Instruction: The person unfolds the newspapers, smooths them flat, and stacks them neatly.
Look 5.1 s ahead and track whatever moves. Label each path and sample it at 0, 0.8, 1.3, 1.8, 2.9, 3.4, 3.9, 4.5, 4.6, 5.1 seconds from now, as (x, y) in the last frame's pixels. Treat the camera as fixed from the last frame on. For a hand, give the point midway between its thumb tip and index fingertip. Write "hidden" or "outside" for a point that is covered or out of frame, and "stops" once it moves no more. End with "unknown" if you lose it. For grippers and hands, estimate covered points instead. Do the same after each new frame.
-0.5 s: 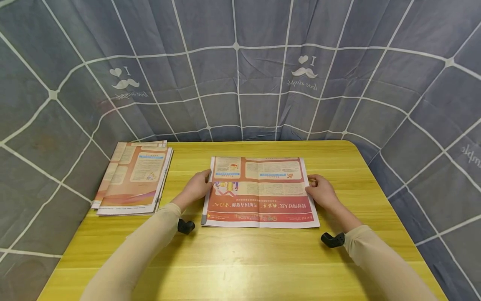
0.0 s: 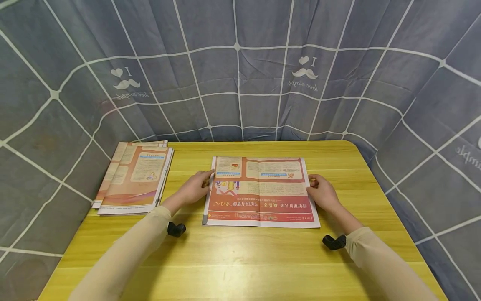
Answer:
newspaper with orange back page and red masthead: (260, 191) (260, 191) (260, 190) (260, 190) (260, 189) (260, 188) (259, 186) (259, 182) (260, 180) (260, 176)
left hand: (210, 178) (206, 199) (208, 200) (210, 195) (212, 188) (210, 179) (209, 176) (209, 172) (211, 170) (214, 162)
right hand: (307, 182) (300, 196) (299, 199) unknown

